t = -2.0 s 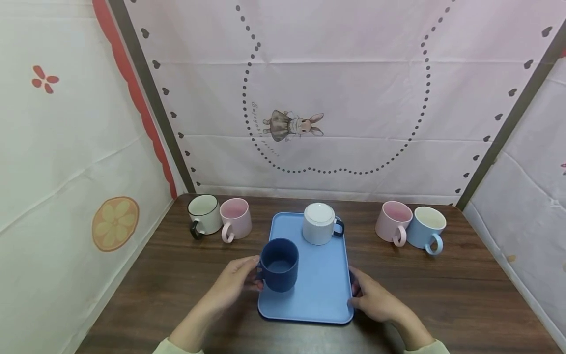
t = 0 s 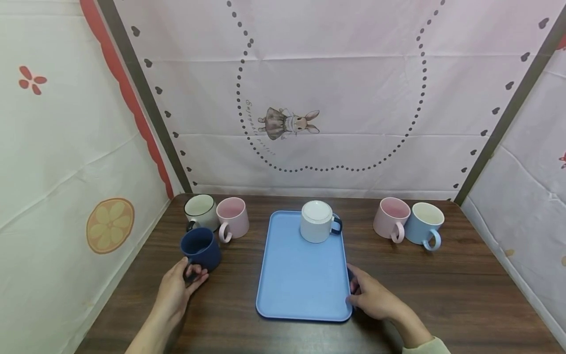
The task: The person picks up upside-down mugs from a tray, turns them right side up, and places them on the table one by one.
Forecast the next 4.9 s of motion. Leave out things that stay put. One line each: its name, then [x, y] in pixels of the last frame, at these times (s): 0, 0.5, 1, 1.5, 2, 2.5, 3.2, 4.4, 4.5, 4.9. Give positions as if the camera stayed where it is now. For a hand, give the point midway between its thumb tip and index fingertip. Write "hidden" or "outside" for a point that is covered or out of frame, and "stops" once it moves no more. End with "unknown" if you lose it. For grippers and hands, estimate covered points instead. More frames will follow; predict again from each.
left hand: [179, 262] [183, 261] [174, 261] [183, 265] [204, 266] [229, 261] [261, 249] [296, 219] [298, 218] [303, 219]

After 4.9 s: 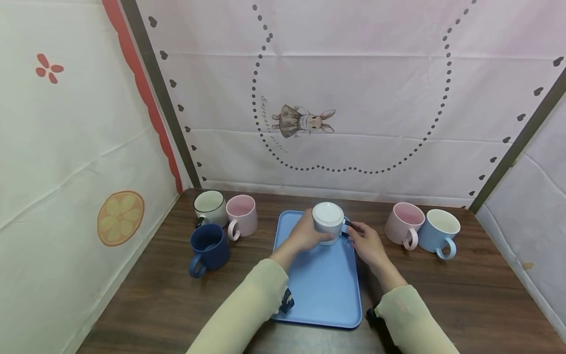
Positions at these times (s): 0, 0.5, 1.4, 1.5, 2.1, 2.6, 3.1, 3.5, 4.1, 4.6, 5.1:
white ribbed mug with black handle: [328, 222] [329, 224] [328, 226] [328, 227] [328, 242] [324, 259] [323, 272] [324, 273] [322, 269] [327, 274] [328, 281]
left hand: [313, 220] [314, 222] [315, 223] [315, 223] [316, 239] [313, 257] [314, 269] [315, 272] [313, 269] [316, 273] [317, 278]
right hand: [337, 225] [338, 226] [339, 227] [338, 227] [338, 242] [336, 260] [335, 272] [338, 272] [340, 280] stops

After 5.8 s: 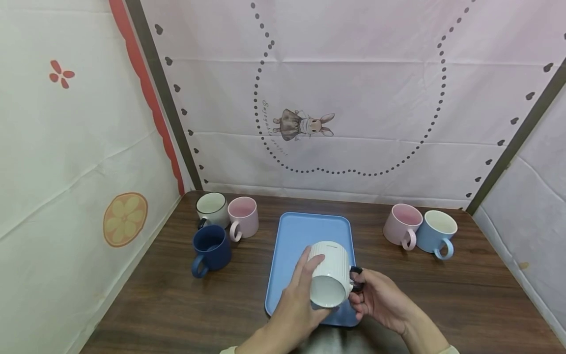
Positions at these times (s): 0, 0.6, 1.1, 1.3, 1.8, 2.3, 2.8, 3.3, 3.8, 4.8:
left hand: [318, 280] [311, 264] [312, 265] [314, 268] [313, 274] [314, 277] stops

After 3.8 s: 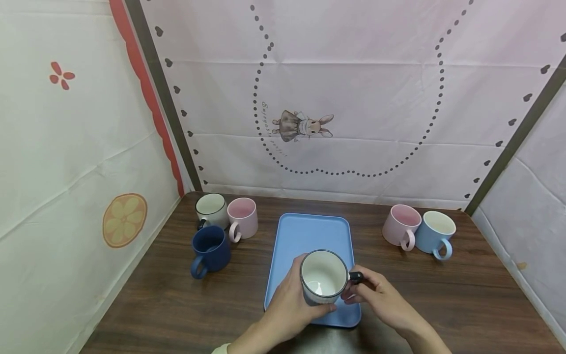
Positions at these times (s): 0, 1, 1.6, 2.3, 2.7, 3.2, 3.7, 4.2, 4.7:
white ribbed mug with black handle: [324, 278] [324, 281] [332, 280] [354, 273] [388, 269] [421, 267] [434, 266] stops
left hand: [313, 277] [311, 281] [282, 283] [276, 294] unknown
right hand: [334, 282] [334, 276] [342, 276] [365, 274] [397, 275] [427, 280] [433, 280] [431, 276] [426, 275]

